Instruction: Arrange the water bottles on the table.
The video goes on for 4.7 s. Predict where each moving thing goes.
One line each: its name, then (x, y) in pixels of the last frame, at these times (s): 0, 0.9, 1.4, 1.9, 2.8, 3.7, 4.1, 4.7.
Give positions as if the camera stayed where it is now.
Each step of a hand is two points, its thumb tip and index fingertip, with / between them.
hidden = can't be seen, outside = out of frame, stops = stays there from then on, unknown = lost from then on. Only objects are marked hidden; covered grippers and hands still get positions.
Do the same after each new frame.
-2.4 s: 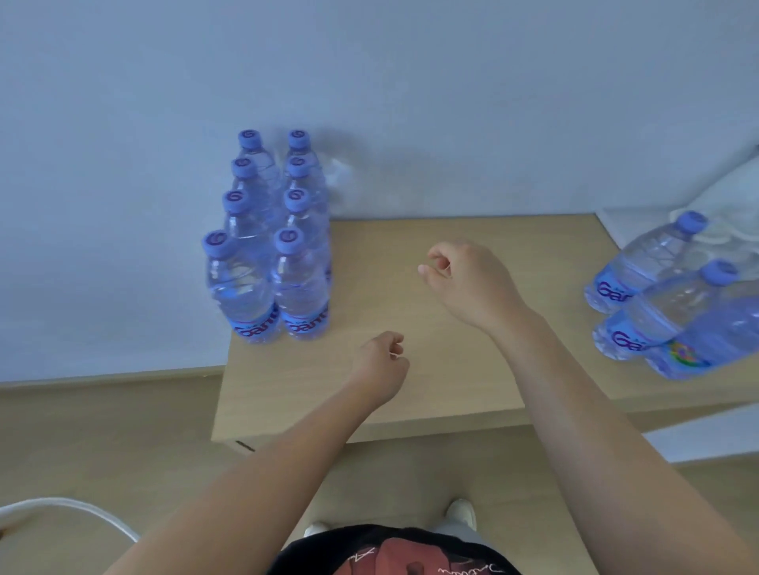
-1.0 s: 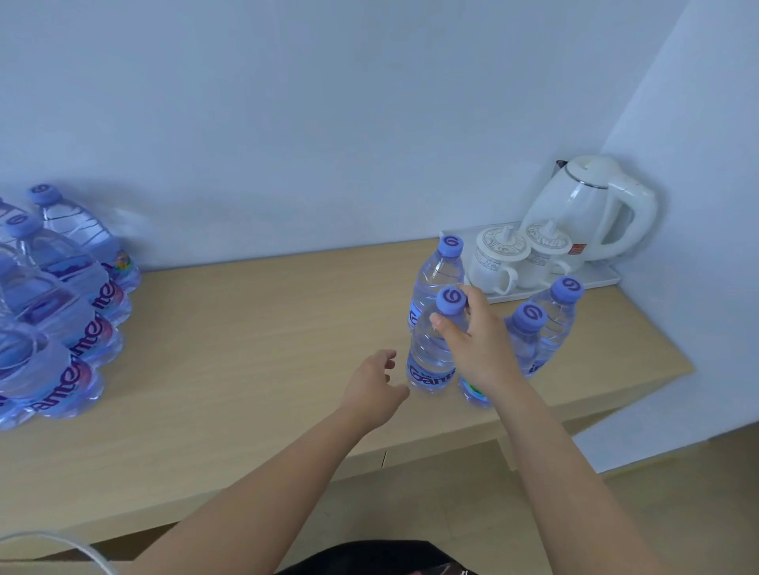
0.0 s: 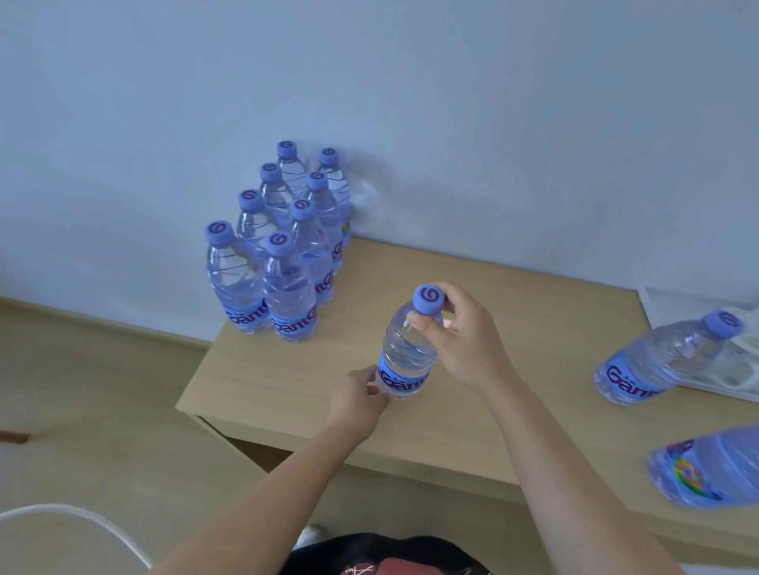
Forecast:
clear water bottle with blue cap: (410, 344) (374, 233) (371, 202) (369, 207) (368, 208) (368, 202) stops
left hand: (389, 394)/(397, 376) (366, 287)/(371, 276) unknown
right hand: (410, 311)/(414, 297) (370, 200)/(378, 196) (366, 181)/(374, 176) (362, 179)/(369, 174) (362, 176)/(369, 170) (451, 229)/(452, 230) (685, 276)/(688, 265) (695, 325)/(701, 326)

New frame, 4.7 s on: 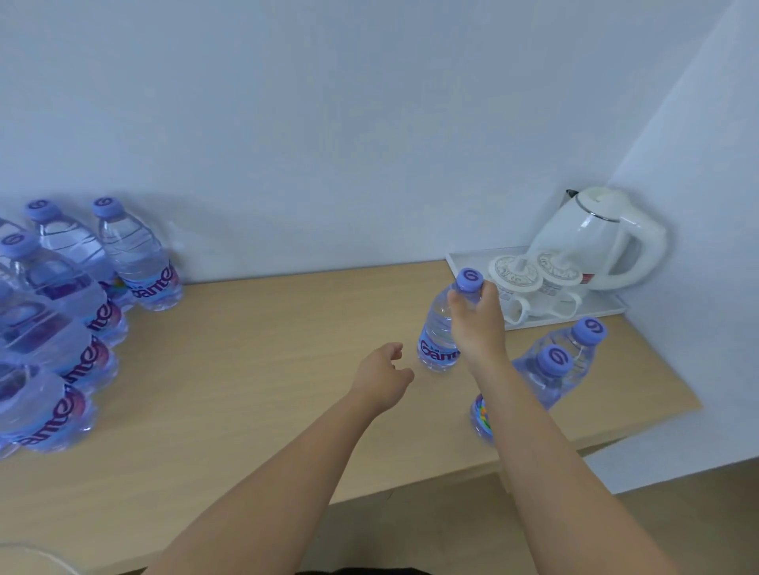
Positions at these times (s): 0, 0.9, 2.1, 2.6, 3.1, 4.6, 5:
clear water bottle with blue cap: (448, 322) (345, 326) (135, 290) (103, 286) (100, 286) (125, 288) (125, 288)
left hand: (407, 369)/(397, 340) (298, 383)/(286, 361) (150, 362)/(152, 339) unknown
right hand: (455, 287)/(465, 284) (350, 282)/(357, 280) (108, 249)/(113, 242) (93, 254)/(101, 249) (87, 257)/(93, 245) (503, 296)/(508, 287) (519, 350)/(536, 334)

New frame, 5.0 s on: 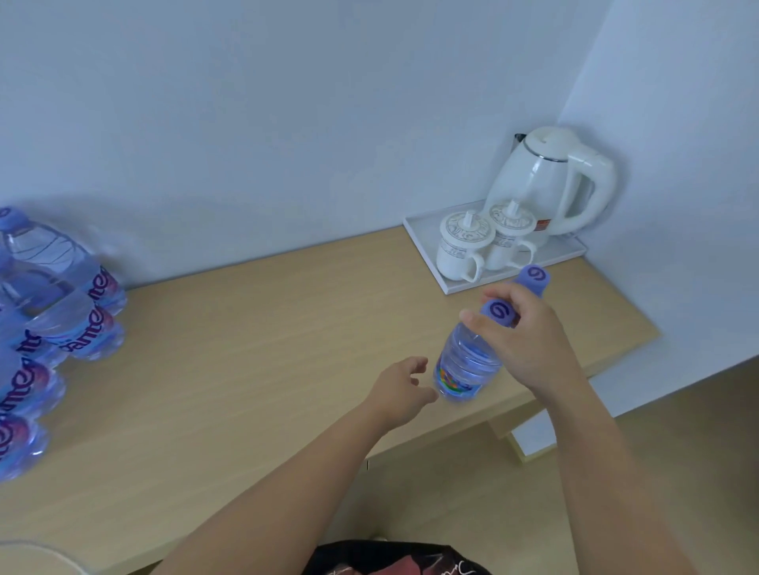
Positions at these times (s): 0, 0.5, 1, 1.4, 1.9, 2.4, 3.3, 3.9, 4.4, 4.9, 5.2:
clear water bottle with blue cap and colorful label: (472, 352) (461, 354) (307, 371) (177, 405) (137, 421) (140, 414) (127, 389) (63, 353) (55, 350) stops
left hand: (435, 391)/(422, 356) (428, 403)/(412, 363) (302, 431)/(288, 389) (188, 463)/(165, 429) (155, 469)/(129, 445) (157, 464)/(121, 445) (142, 442)/(114, 419) (101, 432)/(76, 405) (105, 423)/(87, 398) (106, 422)/(87, 392) (99, 423)/(92, 392)
right hand: (460, 309)/(477, 291) (454, 329)/(463, 325) (264, 365)/(264, 351) (80, 419)/(71, 397) (26, 439)/(11, 410) (41, 443)/(42, 404) (54, 422)/(44, 372) outside/(3, 329) outside (4, 358)/outside (6, 357)/(1, 316)

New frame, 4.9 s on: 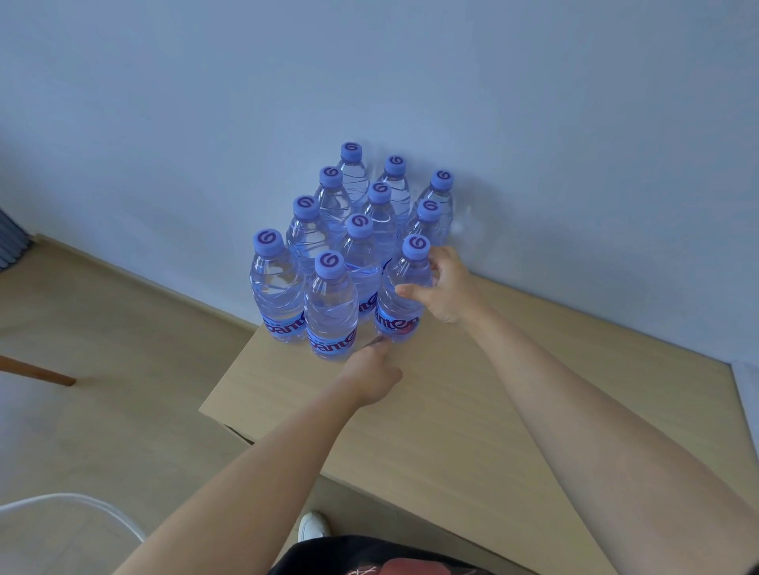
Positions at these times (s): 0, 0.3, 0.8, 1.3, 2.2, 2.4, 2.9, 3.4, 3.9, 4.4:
clear water bottle with blue cap: outside outside outside outside outside outside (566, 416) (421, 346) (385, 332) (385, 335)
left hand: (396, 366)/(388, 329) (393, 364)/(392, 332) (453, 390)/(449, 360) (672, 548)/(662, 497) outside outside/(711, 535) (519, 486)/(510, 415) (398, 415)/(387, 359) (375, 392)/(370, 351) (371, 401)/(361, 369)
right hand: (392, 284)/(405, 252) (393, 284)/(403, 251) (486, 305)/(507, 269) outside outside outside (570, 420)/(609, 388) (400, 342)/(442, 311) (358, 320)/(401, 299) (367, 343)/(379, 300)

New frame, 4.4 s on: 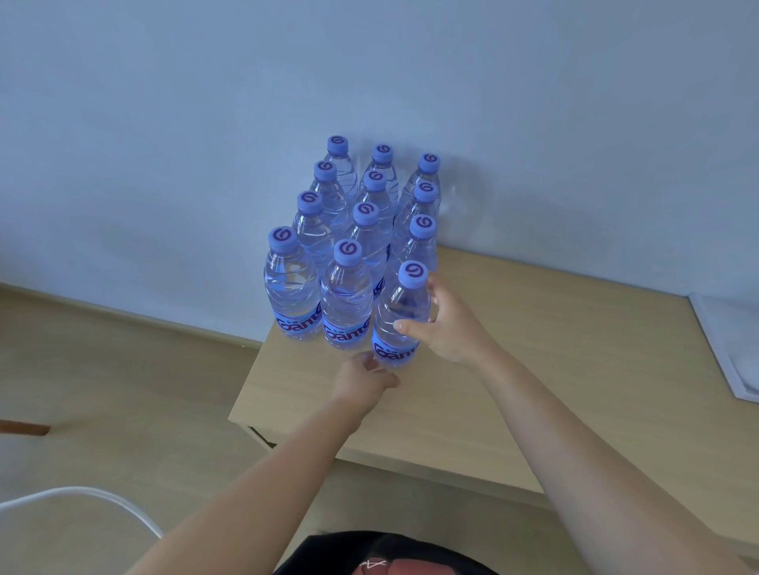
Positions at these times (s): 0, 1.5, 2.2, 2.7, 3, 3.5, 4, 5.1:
left hand: (397, 380)/(378, 353) (345, 347)/(341, 332) (291, 278)/(265, 243) (308, 278)/(291, 247) (315, 281)/(301, 256) (313, 285)/(295, 261) (311, 282)/(295, 260) (310, 274)/(296, 254)
right hand: (393, 323)/(400, 280) (389, 296)/(419, 247) (397, 284)/(428, 252) (378, 281)/(404, 265) (366, 292)/(397, 272) (368, 291)/(397, 275) (386, 287)/(401, 282) (340, 252)/(363, 259)

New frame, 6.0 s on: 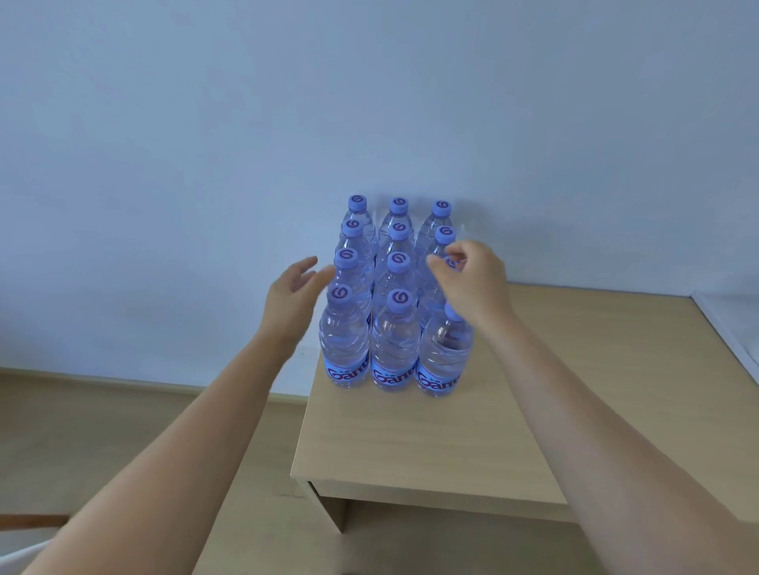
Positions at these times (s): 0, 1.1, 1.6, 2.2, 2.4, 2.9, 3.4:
left hand: (332, 268)/(318, 257) (344, 232)/(343, 241) (356, 224)/(346, 247) (359, 201)/(350, 213) (363, 204)/(354, 213) (365, 205)/(361, 217) (364, 205)/(360, 217)
right hand: (429, 253)/(441, 250) (447, 232)/(451, 243) (440, 226)/(451, 252) (446, 204)/(450, 216) (435, 205)/(440, 214) (431, 222)/(434, 222) (430, 222)/(430, 218)

